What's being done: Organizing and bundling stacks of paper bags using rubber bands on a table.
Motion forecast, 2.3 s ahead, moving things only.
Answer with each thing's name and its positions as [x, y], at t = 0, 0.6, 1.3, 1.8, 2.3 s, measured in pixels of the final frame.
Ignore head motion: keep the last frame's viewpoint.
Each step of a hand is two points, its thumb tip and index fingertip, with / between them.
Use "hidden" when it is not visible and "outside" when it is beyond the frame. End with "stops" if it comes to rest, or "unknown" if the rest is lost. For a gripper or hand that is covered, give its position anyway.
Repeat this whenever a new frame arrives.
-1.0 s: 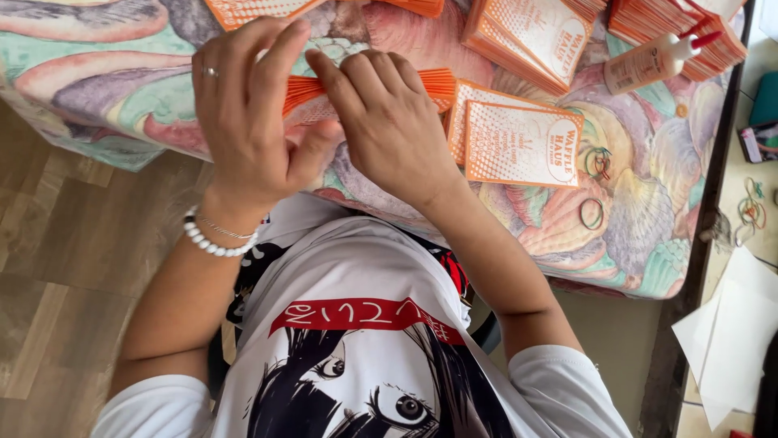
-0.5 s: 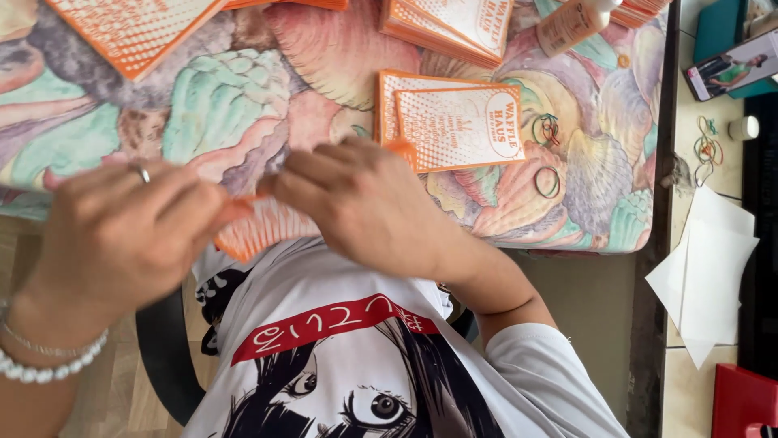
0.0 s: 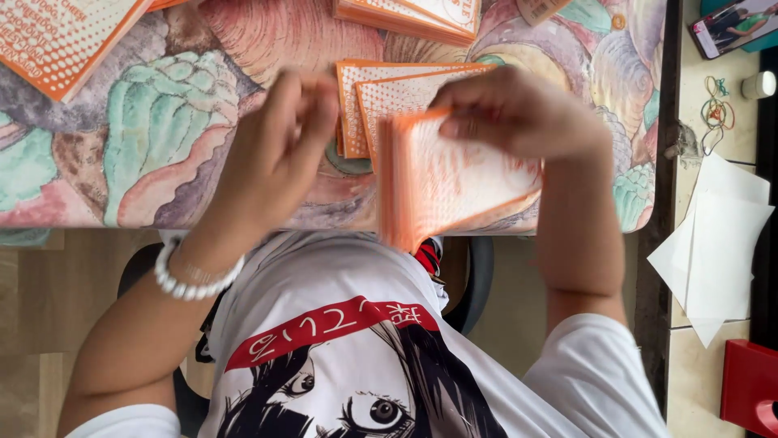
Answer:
thick stack of orange and white paper bags: [459, 173] [435, 113] [423, 120] [422, 149] [432, 167]
loose stack of orange and white Waffle Haus paper bags: [407, 100] [407, 100] [388, 86] [410, 113] [430, 157]
left hand: [338, 104]/[337, 104] [343, 92]/[348, 59] [361, 92]/[352, 42] [366, 137]/[353, 99] [372, 177]/[370, 149]
right hand: [436, 131]/[431, 126] [418, 87]/[398, 58] [422, 77]/[431, 71] [433, 147]/[497, 24] [449, 162]/[527, 109]

